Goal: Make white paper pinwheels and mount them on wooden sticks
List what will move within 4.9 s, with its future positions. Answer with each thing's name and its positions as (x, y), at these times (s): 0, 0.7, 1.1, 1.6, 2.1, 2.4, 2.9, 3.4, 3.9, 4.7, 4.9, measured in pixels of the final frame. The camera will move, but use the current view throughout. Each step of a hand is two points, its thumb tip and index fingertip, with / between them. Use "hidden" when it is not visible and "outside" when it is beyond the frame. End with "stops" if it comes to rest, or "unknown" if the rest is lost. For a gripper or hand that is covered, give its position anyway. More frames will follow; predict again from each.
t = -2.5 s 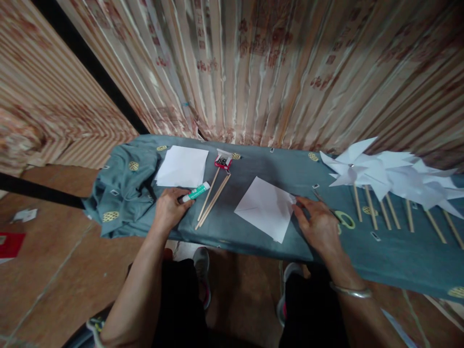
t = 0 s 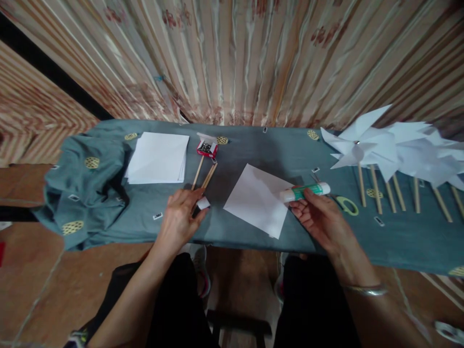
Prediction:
green and white glue stick: (306, 192) (306, 190) (308, 188) (302, 187) (303, 191) (300, 188) (285, 191) (282, 193) (279, 193) (276, 199) (275, 201)
white glue stick cap: (204, 203) (211, 195) (215, 190) stops
left hand: (206, 206)/(205, 192) (239, 202)/(244, 187) (262, 221)/(264, 206) (266, 225)/(268, 205) (271, 226)/(272, 208) (269, 225)/(272, 206) (270, 226)/(274, 207) (270, 226)/(274, 206) (270, 225)/(274, 206) (270, 225)/(270, 210) (269, 224)/(269, 211)
right hand: (303, 190)/(297, 191) (305, 186)/(301, 190) (313, 182)/(307, 191) (300, 187)/(298, 188) (308, 181)/(295, 189) (298, 187)/(292, 191) (273, 197)/(278, 190) (271, 198)/(275, 190) (270, 198)/(272, 191) (267, 203)/(265, 193) (267, 204)/(264, 194)

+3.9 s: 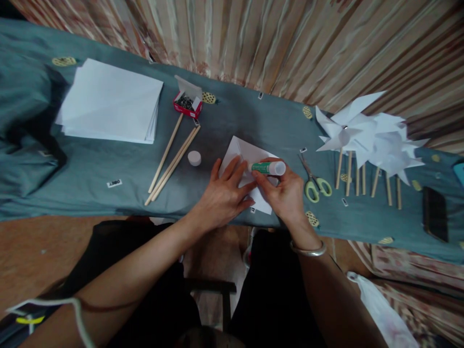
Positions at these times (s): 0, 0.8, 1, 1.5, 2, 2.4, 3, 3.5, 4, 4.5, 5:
green and white glue stick: (267, 168) (263, 174) (262, 176) (263, 179) (264, 180) (267, 181) (272, 181) (272, 178) (269, 175) (267, 171) (264, 173)
right hand: (256, 173)/(259, 166) (252, 178)/(252, 167) (253, 179)/(251, 168) (253, 183)/(249, 170) (255, 185)/(252, 172) (256, 185)/(254, 172) (260, 185)/(259, 172) (261, 181)/(259, 169) (260, 178)/(258, 166) (257, 176)/(255, 164) (254, 176)/(251, 164)

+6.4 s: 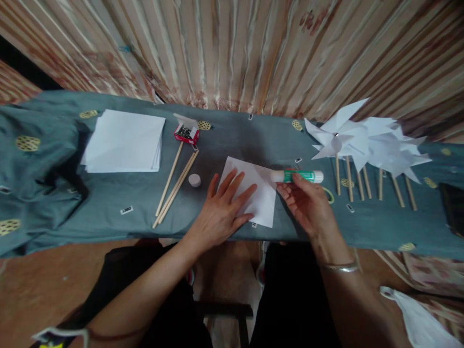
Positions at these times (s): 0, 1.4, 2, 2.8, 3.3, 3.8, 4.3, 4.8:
green and white glue stick: (298, 177) (266, 204) (261, 207) (232, 214) (151, 178) stops
white glue stick cap: (194, 180) (227, 205) (230, 208) (206, 221) (133, 190) stops
left hand: (249, 214)/(253, 187) (232, 214)/(227, 196) (236, 217)/(230, 198) (227, 229)/(223, 210) (144, 189)/(141, 182) (232, 230)/(236, 215) (237, 223)/(244, 216) (239, 221)/(243, 212)
right hand: (292, 174)/(292, 174) (270, 208)/(266, 197) (267, 209)/(258, 200) (240, 216)/(233, 206) (270, 217)/(267, 197) (257, 234)/(257, 208) (257, 237)/(258, 211) (256, 212)/(253, 212)

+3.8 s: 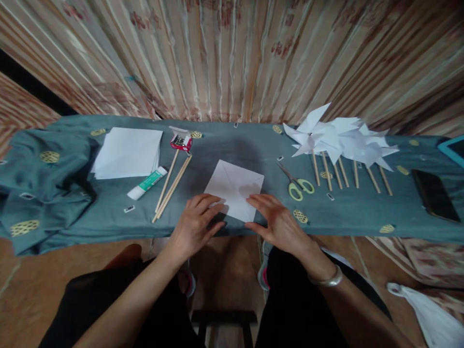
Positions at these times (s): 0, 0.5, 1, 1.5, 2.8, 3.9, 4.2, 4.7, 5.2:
left hand: (222, 220)/(225, 207) (228, 215)/(233, 209) (228, 213)/(232, 205) stops
right hand: (246, 224)/(245, 201) (247, 228)/(245, 204) (244, 204)/(241, 204) (240, 201)/(238, 202) (239, 200)/(234, 198) (240, 201)/(229, 193) (238, 199)/(228, 193) (234, 199)/(227, 191) (256, 180)/(250, 167)

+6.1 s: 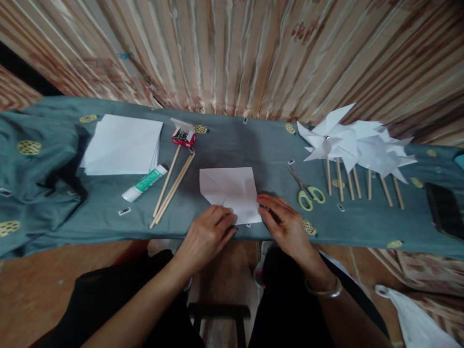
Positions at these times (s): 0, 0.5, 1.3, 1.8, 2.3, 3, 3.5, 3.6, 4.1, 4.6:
right hand: (262, 210)/(253, 203) (250, 210)/(243, 203) (243, 207)/(241, 207) (243, 207)/(241, 205) (243, 209)/(239, 205) (241, 203)/(239, 207) (241, 203)/(239, 207) (241, 203)/(239, 207) (240, 202)/(238, 206) (239, 206)/(227, 199)

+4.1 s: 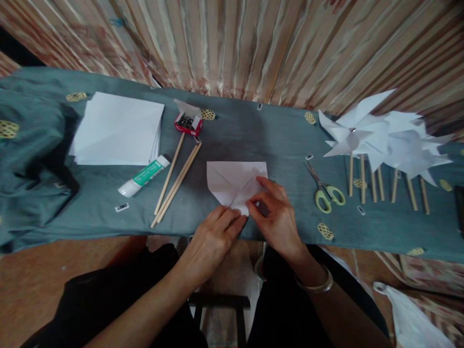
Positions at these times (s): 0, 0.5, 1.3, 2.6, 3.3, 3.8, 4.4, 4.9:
left hand: (240, 229)/(250, 219) (240, 229)/(249, 220) (242, 227)/(247, 222) (243, 233)/(247, 221) (226, 226)/(235, 219) (232, 237)/(249, 223) (229, 233)/(241, 220) (229, 231)/(239, 219)
right hand: (251, 200)/(249, 204) (250, 204)/(238, 196) (244, 205)/(230, 195) (280, 201)/(273, 184) (258, 216)/(253, 211) (250, 213)/(245, 200) (241, 206)/(235, 194) (241, 206)/(232, 205)

